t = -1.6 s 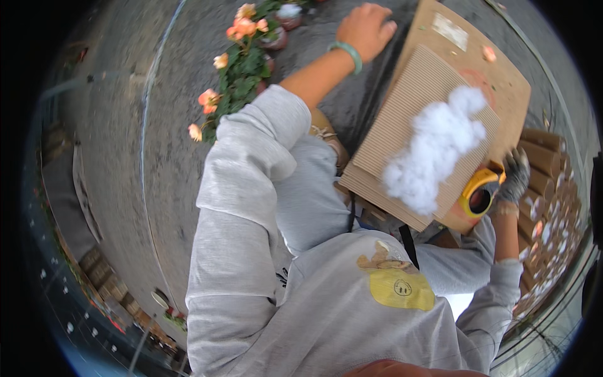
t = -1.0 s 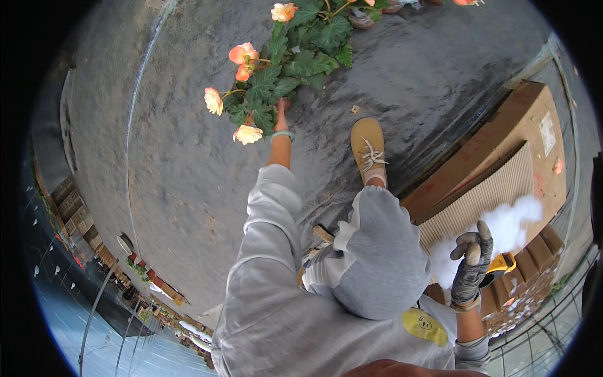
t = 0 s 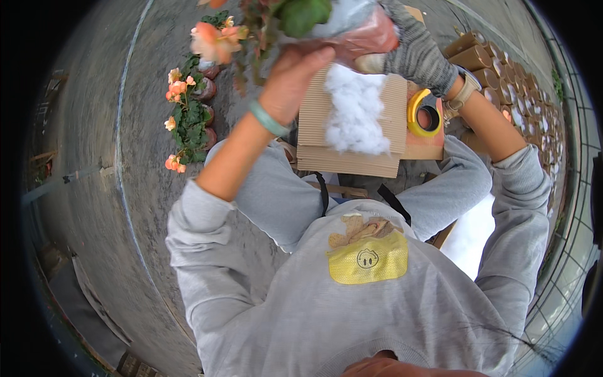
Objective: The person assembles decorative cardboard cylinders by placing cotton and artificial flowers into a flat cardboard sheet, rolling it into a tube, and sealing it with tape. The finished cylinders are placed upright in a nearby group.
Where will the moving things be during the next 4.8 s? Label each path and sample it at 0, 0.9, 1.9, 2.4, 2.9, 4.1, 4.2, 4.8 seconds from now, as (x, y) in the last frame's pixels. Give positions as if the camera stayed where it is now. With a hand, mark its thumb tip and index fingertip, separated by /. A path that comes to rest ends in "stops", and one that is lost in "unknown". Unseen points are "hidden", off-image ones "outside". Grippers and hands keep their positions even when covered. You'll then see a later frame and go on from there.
yellow tape dispenser: (425, 113) (425, 113) (443, 117) (413, 145) (435, 121) stops
potted peach flower with green leaves: (311, 28) (405, 101) (411, 89) (402, 75) (393, 88) (372, 106) (372, 105) hidden
corrugated cardboard wrapping sheet: (351, 111) (340, 89) (353, 81) (349, 74) (348, 86) (345, 117) (345, 116) (343, 124)
white cotton wad: (356, 111) (356, 111) (356, 111) (356, 111) (356, 111) (355, 98) (356, 97) (361, 96)
left hand: (333, 61)/(335, 41) (392, 131)/(412, 107) (384, 118)/(395, 78) (387, 107)/(387, 83) (387, 129)/(387, 97) (356, 130)/(354, 109) (358, 128)/(354, 109) (362, 109)/(360, 105)
right hand: (368, 64)/outside (390, 157)/(396, 146) (453, 117)/(441, 113) (411, 159)/(409, 152) (400, 138)/(411, 111) (388, 144)/(393, 122) (385, 145)/(392, 123) (378, 128)/(390, 109)

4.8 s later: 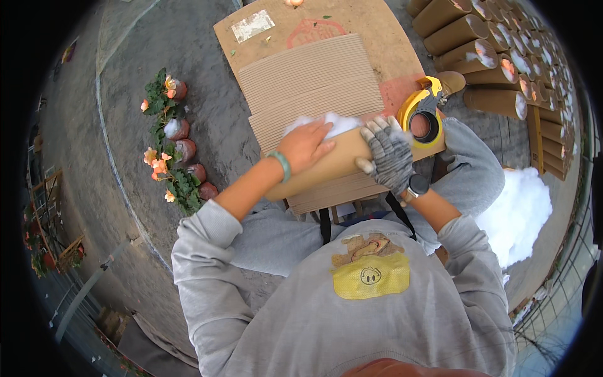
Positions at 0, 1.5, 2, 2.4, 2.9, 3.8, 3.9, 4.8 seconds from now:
yellow tape dispenser: (421, 115) (417, 100) (397, 163) (382, 174) (410, 219) (409, 118) (408, 112) (408, 112)
corrugated cardboard wrapping sheet: (322, 151) (313, 112) (308, 128) (312, 115) (307, 127) (405, 109) (476, 135) (481, 93)
left hand: (332, 137)/(331, 125) (335, 136)/(327, 93) (334, 138)/(322, 105) (333, 134)/(329, 96) (325, 140)/(316, 107) (419, 78)/(427, 82) (475, 89)/(482, 99) (438, 225)/(460, 205)
right hand: (357, 153)/(364, 125) (396, 117)/(414, 104) (408, 185)/(404, 164) (403, 162)/(374, 164) (450, 231)/(397, 197) (444, 216)/(469, 170) (514, 212)/(525, 178) (489, 95)/(485, 98)

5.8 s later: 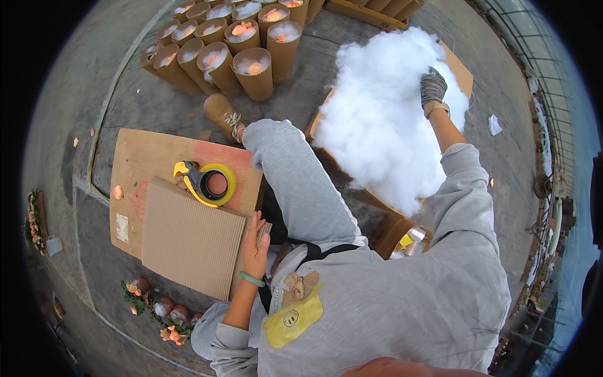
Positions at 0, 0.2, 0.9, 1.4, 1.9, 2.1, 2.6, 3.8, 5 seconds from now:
white cotton wad: hidden hidden (397, 45) (419, 8) (147, 179) (173, 268) (177, 249) (170, 239) (168, 245)
small white cotton tuft: hidden hidden hidden hidden hidden hidden (246, 229) (330, 165) (221, 259)
left hand: (267, 236)/(255, 214) (269, 237)/(259, 216) (273, 248)/(260, 233) (274, 244)/(263, 229) (249, 266)/(218, 261) (207, 269)/(182, 270) (190, 236)/(181, 236) (194, 230)/(179, 230) (195, 227)/(175, 222)
right hand: (423, 75)/(426, 67) (411, 58)/(417, 53) (404, 46)/(419, 48) (434, 2)/(433, 7) (146, 153)/(155, 131) (181, 250)/(180, 214) (243, 230)/(232, 226) (326, 170)/(309, 156) (134, 142)/(133, 132)

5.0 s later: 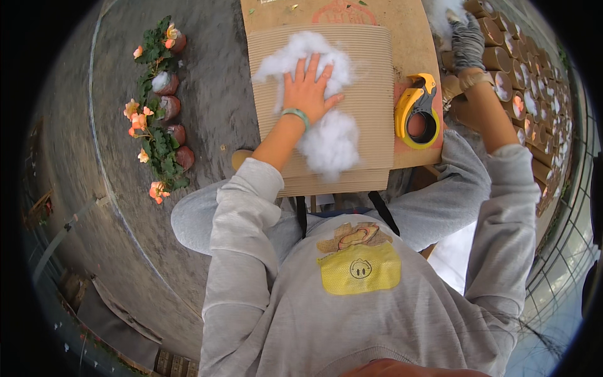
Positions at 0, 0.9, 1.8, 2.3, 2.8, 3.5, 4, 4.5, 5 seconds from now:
potted peach flower with reddish leaves: (172, 168) (172, 168) (172, 168) (179, 171) (126, 185) (357, 212) (369, 135) (372, 150) (370, 133)
left hand: (336, 96)/(329, 66) (313, 105)/(294, 81) (238, 68)/(234, 57) (191, 155)/(188, 163) (165, 158)/(174, 135) (408, 201)/(429, 171) (377, 128)/(385, 88) (386, 145)/(395, 99) (370, 124)/(391, 94)
right hand: (443, 18)/(446, 12) (319, 105)/(311, 84) (415, 74)/(412, 61) (272, 148)/(278, 120) (206, 168)/(181, 112) (392, 146)/(383, 85) (393, 150)/(403, 135) (392, 132)/(395, 125) (393, 138)/(407, 115)

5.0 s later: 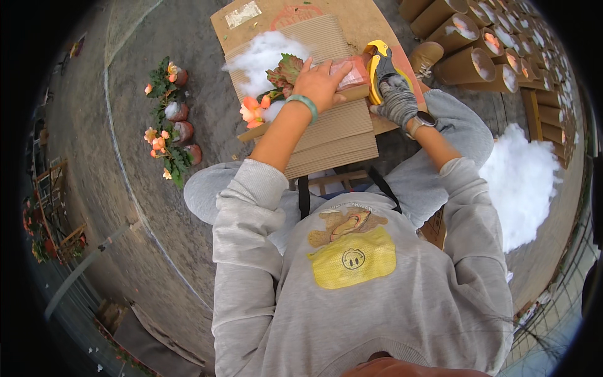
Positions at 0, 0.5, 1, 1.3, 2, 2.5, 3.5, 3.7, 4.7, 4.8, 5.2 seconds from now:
yellow tape dispenser: (384, 75) (356, 79) (384, 113) (394, 77) stops
potted peach flower with reddish leaves: (303, 83) (292, 88) (305, 59) (302, 69) (297, 89) (299, 91) (303, 95) hidden hidden hidden hidden
corrugated cardboard wrapping sheet: (297, 80) (291, 79) (293, 73) (292, 76) (302, 117) (306, 112) (297, 126) (292, 105) (303, 101) (304, 103) (299, 102)
white cotton wad: (264, 58) (264, 58) (264, 58) (264, 58) (282, 84) (286, 92) (273, 98) hidden hidden hidden hidden
left hand: (342, 97)/(350, 64) (343, 94)/(322, 63) (337, 80)/(330, 52) (338, 93)/(328, 63) (302, 92)/(289, 107) (292, 78)/(282, 70) (304, 112)/(316, 99) (303, 71)/(301, 84) (247, 91)/(239, 97) (250, 91)/(239, 95) (242, 93)/(236, 96)
right hand: (375, 108)/(383, 85) (371, 83)/(365, 81) (377, 132)/(389, 110) (363, 101)/(363, 72) (356, 114)/(332, 84) (347, 102)/(329, 76) (334, 129)/(343, 94) (326, 83)/(336, 69) (327, 54)/(338, 46) (329, 59)/(341, 51) (325, 56)/(335, 51)

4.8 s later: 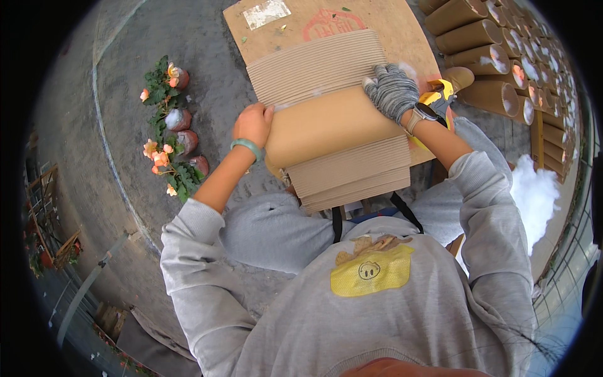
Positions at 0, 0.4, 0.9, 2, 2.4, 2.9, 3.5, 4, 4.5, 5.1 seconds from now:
yellow tape dispenser: (434, 111) (434, 111) (434, 111) (417, 152) (391, 167) (434, 164) (421, 129) (428, 113) stops
corrugated cardboard wrapping sheet: (332, 123) (326, 119) (329, 129) (311, 123) (325, 114) (317, 129) (332, 105) (407, 103) outside outside
left hand: (274, 108)/(259, 109) (263, 108)/(255, 110) (371, 136)/(361, 103) (362, 127)/(353, 90) (365, 122)/(358, 80) (371, 130)/(365, 103) (358, 105)/(354, 71) (367, 29)/(396, 41) (348, 80)/(348, 57) (346, 92)/(348, 67)
right hand: (368, 80)/(378, 70) (363, 76)/(372, 70) (367, 102)/(372, 99) (422, 174)/(416, 159) (401, 189)/(386, 170) (454, 172)/(430, 157) (411, 155)/(424, 145) (447, 196)/(465, 148) outside/(486, 2) outside

